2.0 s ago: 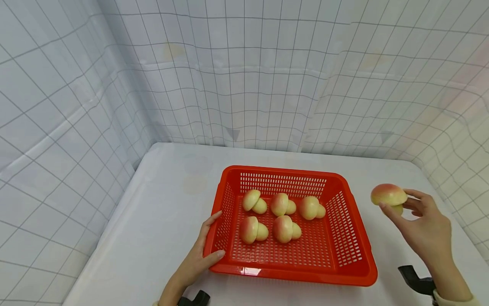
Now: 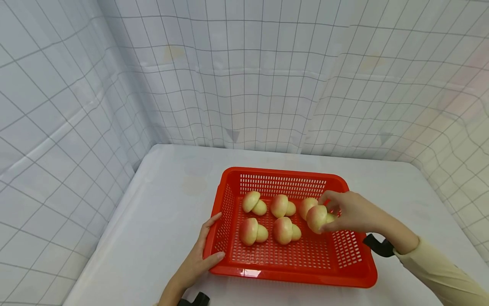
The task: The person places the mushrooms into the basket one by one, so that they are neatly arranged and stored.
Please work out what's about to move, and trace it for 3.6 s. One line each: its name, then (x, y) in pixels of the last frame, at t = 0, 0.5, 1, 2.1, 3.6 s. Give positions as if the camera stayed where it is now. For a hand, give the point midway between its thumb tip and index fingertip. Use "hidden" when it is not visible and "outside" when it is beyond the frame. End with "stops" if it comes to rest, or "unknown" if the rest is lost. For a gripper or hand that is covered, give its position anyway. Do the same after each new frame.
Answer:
yellow and pink toy mushroom: (320, 219) (315, 226) (313, 231) (313, 234) (316, 235)
right hand: (311, 218) (308, 224) (304, 230) (305, 233) (310, 235)

